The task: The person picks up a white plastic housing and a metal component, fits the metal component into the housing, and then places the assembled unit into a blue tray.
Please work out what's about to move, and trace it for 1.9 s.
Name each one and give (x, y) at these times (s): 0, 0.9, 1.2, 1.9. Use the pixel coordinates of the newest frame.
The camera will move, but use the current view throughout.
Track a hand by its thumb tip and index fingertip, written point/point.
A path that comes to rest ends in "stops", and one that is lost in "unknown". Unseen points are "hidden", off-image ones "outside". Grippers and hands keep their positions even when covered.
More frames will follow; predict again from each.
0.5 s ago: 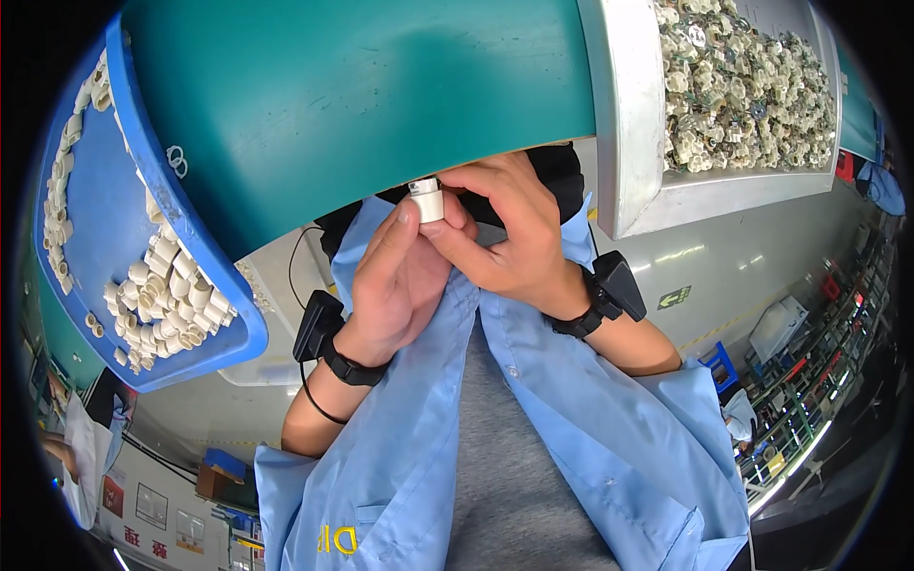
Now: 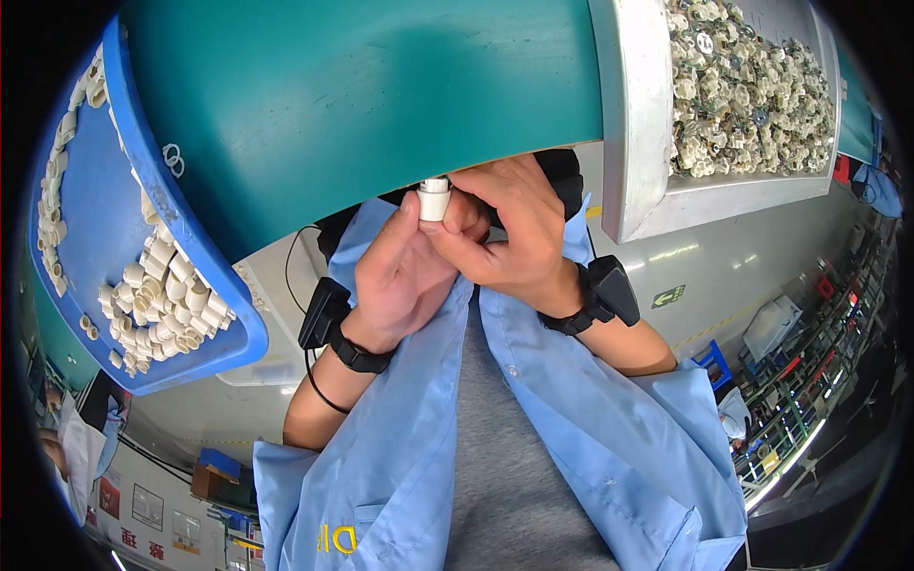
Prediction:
right hand: (430, 212)/(451, 166) (433, 208)/(460, 169) (433, 207)/(460, 168) (443, 206)/(472, 173)

